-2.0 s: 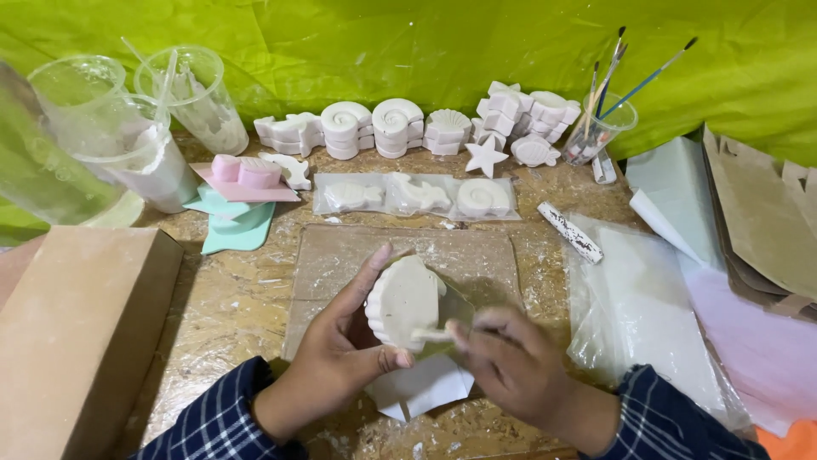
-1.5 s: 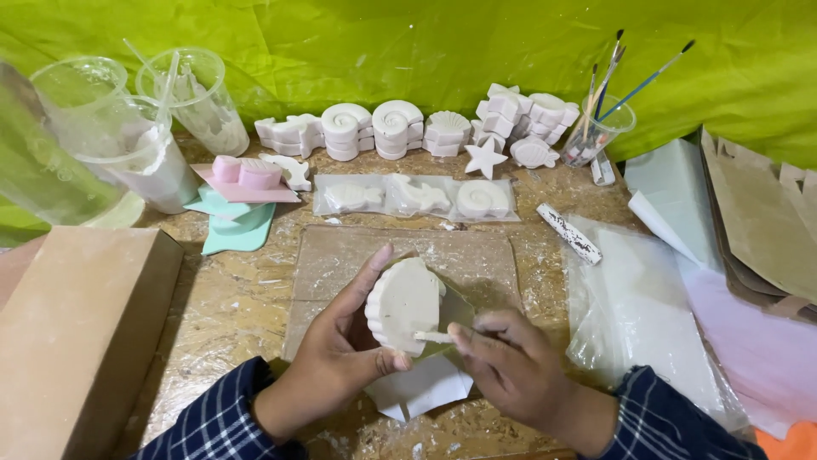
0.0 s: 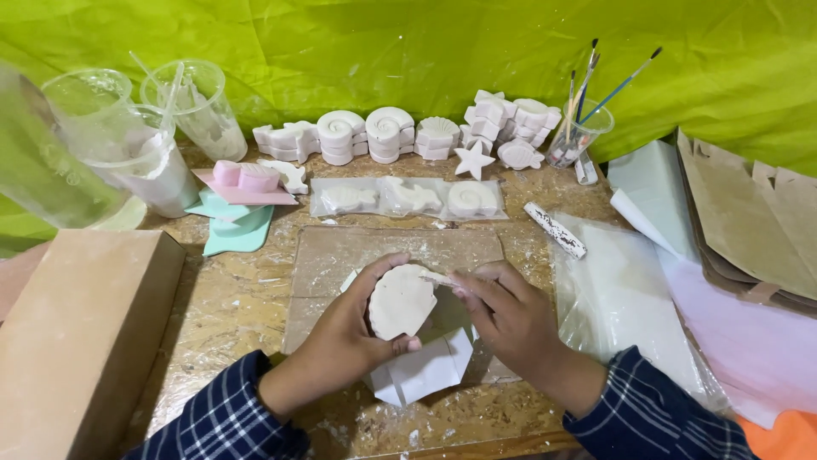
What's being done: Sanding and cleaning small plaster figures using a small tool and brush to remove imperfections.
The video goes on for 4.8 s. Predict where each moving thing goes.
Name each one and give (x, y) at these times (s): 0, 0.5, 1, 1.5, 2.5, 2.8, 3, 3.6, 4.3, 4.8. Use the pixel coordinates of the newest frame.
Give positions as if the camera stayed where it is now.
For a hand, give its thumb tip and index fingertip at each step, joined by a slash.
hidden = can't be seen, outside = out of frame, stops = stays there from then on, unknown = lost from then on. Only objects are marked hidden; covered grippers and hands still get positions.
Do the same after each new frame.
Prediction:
white plaster scallop shell: (402, 302) (402, 301) (403, 303) (401, 300) (400, 300) (397, 296) (395, 293) (401, 299) (398, 296) (383, 279)
small scraping tool: (447, 281) (443, 281) (442, 282) (443, 282) (442, 278) (438, 279) (437, 287) (435, 281) (413, 304) (393, 294)
left hand: (417, 351)/(410, 256) (416, 351)/(415, 261) (421, 346)/(416, 262) (421, 342)/(412, 262) (418, 345)/(414, 257) (416, 340)/(408, 253) (415, 339)/(405, 252) (415, 347)/(408, 254) (407, 340)/(405, 256) (386, 324)/(387, 237)
right hand: (464, 290)/(453, 273) (464, 294)/(455, 277) (465, 293)/(455, 279) (461, 294)/(453, 279) (463, 288)/(454, 274) (465, 290)/(452, 273) (459, 296)/(449, 280) (458, 297)/(444, 282) (441, 319)/(424, 300) (421, 315)/(406, 285)

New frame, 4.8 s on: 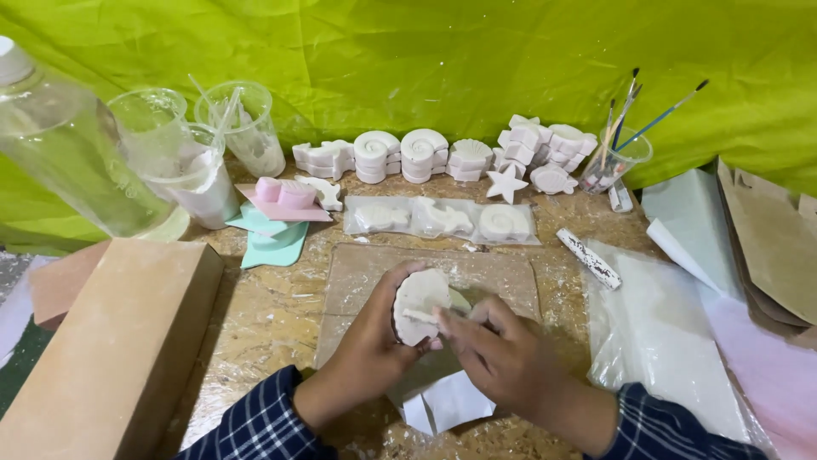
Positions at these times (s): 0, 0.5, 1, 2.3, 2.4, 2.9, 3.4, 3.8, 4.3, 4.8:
white plaster scallop shell: (420, 304) (424, 302) (370, 263) (427, 250) (424, 245) (426, 241) (425, 243) (429, 249) stops
small scraping tool: (428, 318) (423, 327) (461, 290) (453, 248) (433, 276) (438, 271) (445, 257) (453, 243) (442, 259) (428, 267)
folded white paper tray: (439, 377) (439, 377) (445, 351) (456, 308) stops
left hand: (420, 349)/(426, 262) (438, 338)/(430, 263) (410, 289)/(360, 228) (447, 288)/(425, 212) (442, 284)/(420, 209) (444, 280)/(423, 205) (446, 282)/(421, 208) (450, 286)/(427, 211) (452, 287)/(432, 213) (447, 287)/(435, 216)
right hand: (454, 341)/(441, 310) (459, 337)/(440, 318) (456, 304)/(449, 283) (472, 265)/(460, 257) (457, 290)/(441, 279) (457, 287)/(441, 277) (465, 271)/(455, 264) (472, 259)/(464, 254) (462, 272)/(451, 266) (455, 283)/(441, 275)

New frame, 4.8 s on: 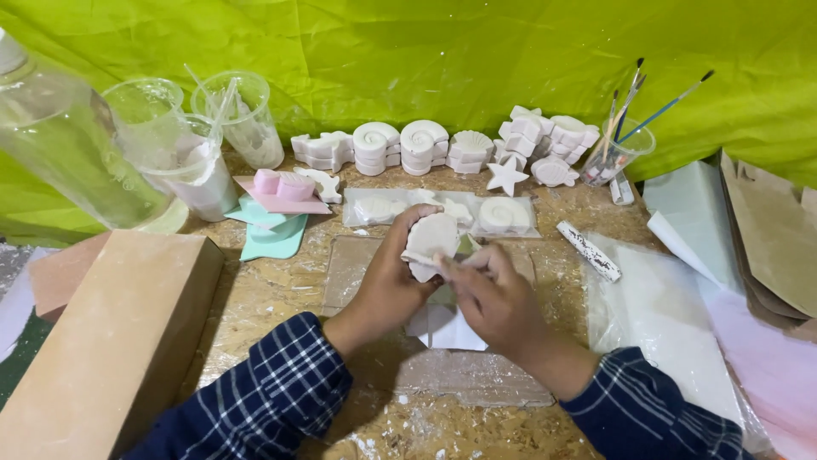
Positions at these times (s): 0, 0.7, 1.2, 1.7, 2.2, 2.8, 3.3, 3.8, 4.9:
white plaster scallop shell: (430, 244) (429, 243) (428, 240) (427, 244) (434, 245) (429, 242) (431, 241) (407, 231) (387, 228)
small scraping tool: (428, 261) (461, 227) (459, 230) (460, 234) (488, 205) (463, 233) (481, 217) (457, 241) (431, 251)
left hand: (447, 282)/(434, 210) (447, 279)/(427, 202) (448, 279)/(428, 203) (444, 280)/(425, 205) (446, 280)/(430, 204) (451, 280)/(430, 203) (450, 280)/(411, 215) (364, 205)/(422, 225) (343, 210)/(405, 220)
right hand: (455, 278)/(441, 269) (475, 248)/(464, 247) (480, 244)/(467, 234) (480, 244)/(472, 239) (503, 222)/(494, 213) (479, 250)/(470, 241) (496, 230)/(491, 219) (470, 250)/(460, 226) (444, 269)/(433, 260)

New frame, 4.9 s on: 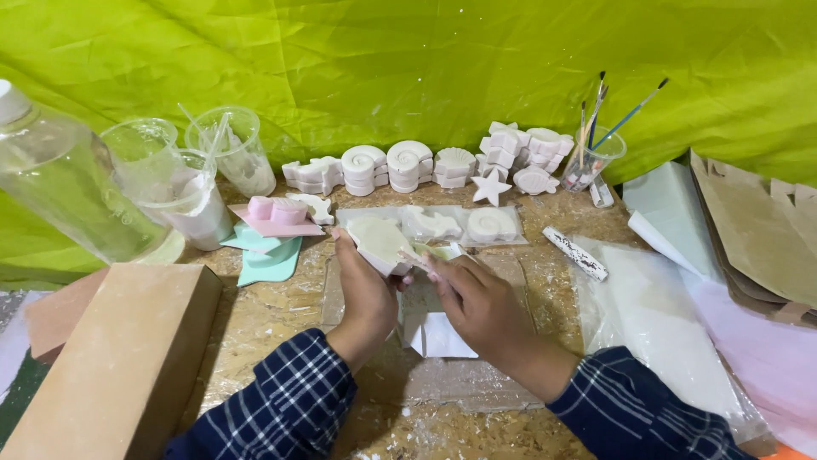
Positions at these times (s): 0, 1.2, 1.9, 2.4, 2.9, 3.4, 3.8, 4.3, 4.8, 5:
white plaster scallop shell: (379, 244) (375, 244) (397, 259) (396, 261) (411, 270) (415, 271) (367, 236) (405, 255) (399, 258) (400, 260)
small scraping tool: (421, 262) (420, 266) (434, 254) (462, 235) (495, 285) (544, 275) (488, 252) (497, 274) (494, 277) (487, 267)
left hand: (336, 230)/(396, 235) (331, 228)/(386, 233) (366, 230)/(413, 248) (362, 227)/(409, 250) (383, 238)/(420, 271) (382, 239)/(428, 269) (347, 204)/(377, 214) (420, 254)/(420, 237) (376, 223)/(406, 233) (372, 221)/(411, 240)
right hand: (435, 279)/(424, 270) (439, 283)/(432, 275) (451, 271)/(446, 269) (491, 244)/(477, 234) (512, 285)/(501, 282) (548, 282)/(542, 269) (508, 261)/(491, 245) (502, 273)/(501, 271) (491, 279)/(486, 261) (498, 275)/(488, 262)

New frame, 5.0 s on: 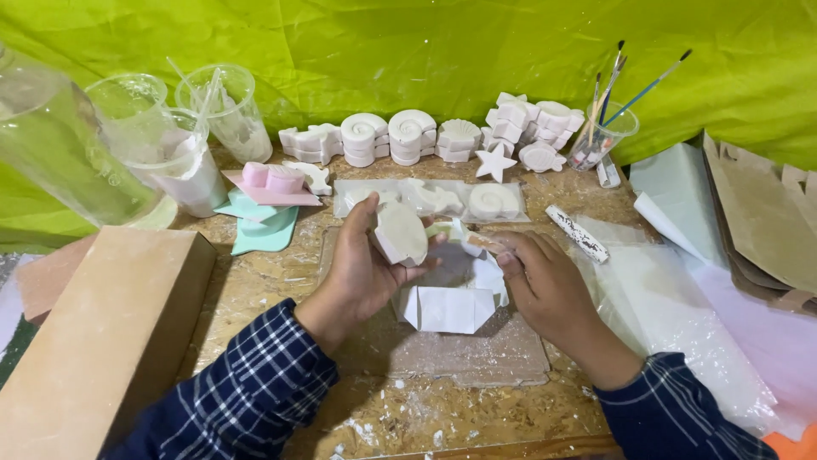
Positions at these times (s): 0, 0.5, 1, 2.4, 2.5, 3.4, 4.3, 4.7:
white plaster scallop shell: (400, 234) (403, 244) (417, 259) (454, 265) (456, 266) (448, 256) (441, 252) (446, 258)
small scraping tool: (489, 244) (421, 265) (442, 255) (474, 246) (476, 241) (468, 257) (452, 277) (466, 250)
left hand: (371, 192)/(412, 213) (368, 205)/(413, 224) (385, 222)/(418, 246) (469, 286)/(457, 219) (472, 286)/(458, 220) (462, 276)/(451, 211) (450, 291)/(438, 214) (454, 297)/(445, 218)
right hand: (500, 253)/(490, 240) (446, 278)/(436, 273) (463, 277)/(458, 269) (497, 261)/(486, 247) (503, 258)/(489, 244) (494, 266)/(480, 253) (475, 284)/(467, 276) (491, 263)/(481, 253)

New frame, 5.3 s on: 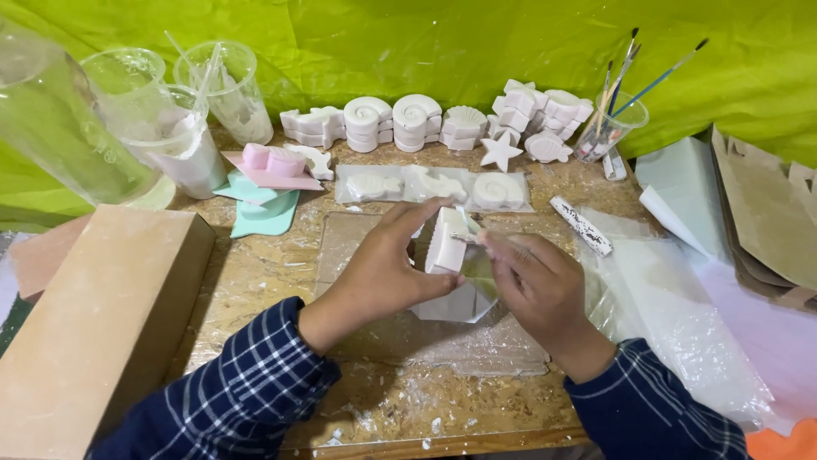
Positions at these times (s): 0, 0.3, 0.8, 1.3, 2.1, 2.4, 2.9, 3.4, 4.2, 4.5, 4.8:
left hand: (453, 280)/(444, 201) (450, 275)/(438, 196) (462, 274)/(453, 200) (454, 279)/(448, 204) (459, 274)/(451, 208) (465, 272)/(457, 215) (470, 276)/(453, 213) (471, 274)/(448, 213) (471, 276)/(456, 194) (460, 283)/(454, 198) (456, 280)/(449, 199)
right hand: (498, 251)/(488, 242) (487, 252)/(476, 244) (490, 256)/(478, 238) (484, 260)/(478, 252) (490, 251)/(486, 241) (494, 251)/(490, 234) (494, 255)/(485, 244) (496, 257)/(487, 245) (496, 253)/(489, 242) (493, 249)/(484, 239) (489, 254)/(481, 243)

